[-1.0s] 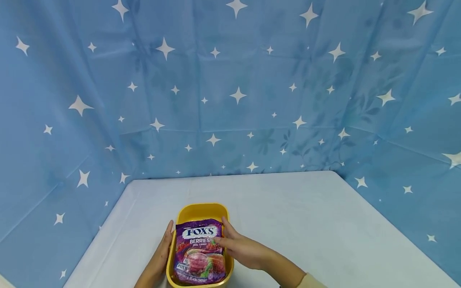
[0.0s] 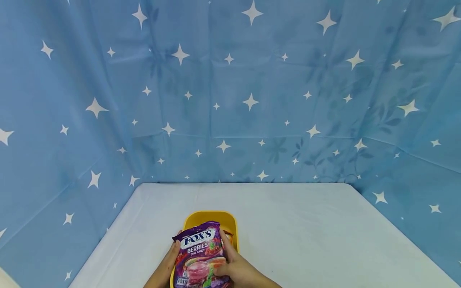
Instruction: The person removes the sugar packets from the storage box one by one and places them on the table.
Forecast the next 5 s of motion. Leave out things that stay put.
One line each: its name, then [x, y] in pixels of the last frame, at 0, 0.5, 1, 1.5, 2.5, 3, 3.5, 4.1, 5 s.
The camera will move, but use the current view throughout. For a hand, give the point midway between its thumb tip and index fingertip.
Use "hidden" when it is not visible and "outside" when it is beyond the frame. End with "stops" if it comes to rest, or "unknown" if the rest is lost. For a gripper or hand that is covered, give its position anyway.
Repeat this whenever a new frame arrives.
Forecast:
purple Fox's Berries candy packet: [200, 258] [204, 255] [211, 246] [252, 224] [262, 226] [260, 229] [260, 231] stops
right hand: [221, 252] [223, 246] [233, 238] [270, 224] [281, 224] [277, 227] [276, 229] [278, 232] [278, 234]

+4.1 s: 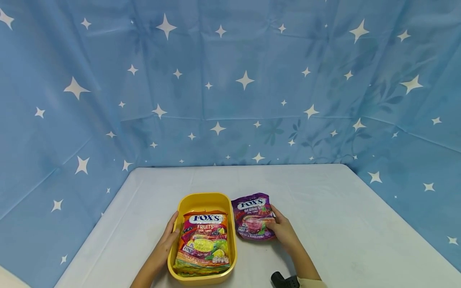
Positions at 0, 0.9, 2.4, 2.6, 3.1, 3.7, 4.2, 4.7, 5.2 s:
red-orange Fox's Fruits candy packet: [204, 242] [204, 242] [192, 246] [193, 245] [195, 242] [198, 241] [202, 241] [224, 224] [288, 213]
right hand: [273, 215] [273, 217] [224, 225] [218, 227] [213, 238] [217, 237] [222, 233] [245, 219] [307, 210]

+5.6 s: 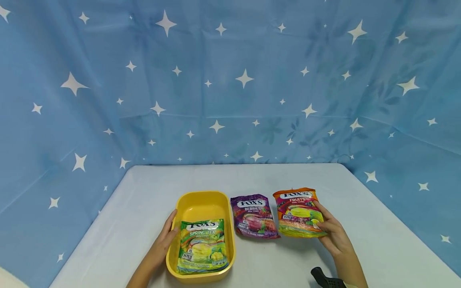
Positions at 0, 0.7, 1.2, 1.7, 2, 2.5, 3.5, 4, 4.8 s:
right hand: [318, 211] [316, 213] [318, 218] [320, 218] [325, 217] [331, 216] [310, 202] [252, 198] [221, 217]

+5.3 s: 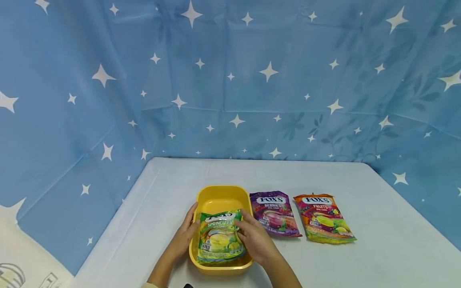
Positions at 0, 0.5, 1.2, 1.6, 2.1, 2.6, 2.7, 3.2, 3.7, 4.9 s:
green Fox's Spring Tea candy packet: [220, 237] [219, 234] [220, 234] [219, 233] [220, 233] [224, 230] [225, 229] [270, 238] [313, 264] hidden
right hand: [241, 216] [234, 216] [239, 215] [234, 220] [237, 222] [243, 220] [245, 219] [293, 229] [340, 259] unknown

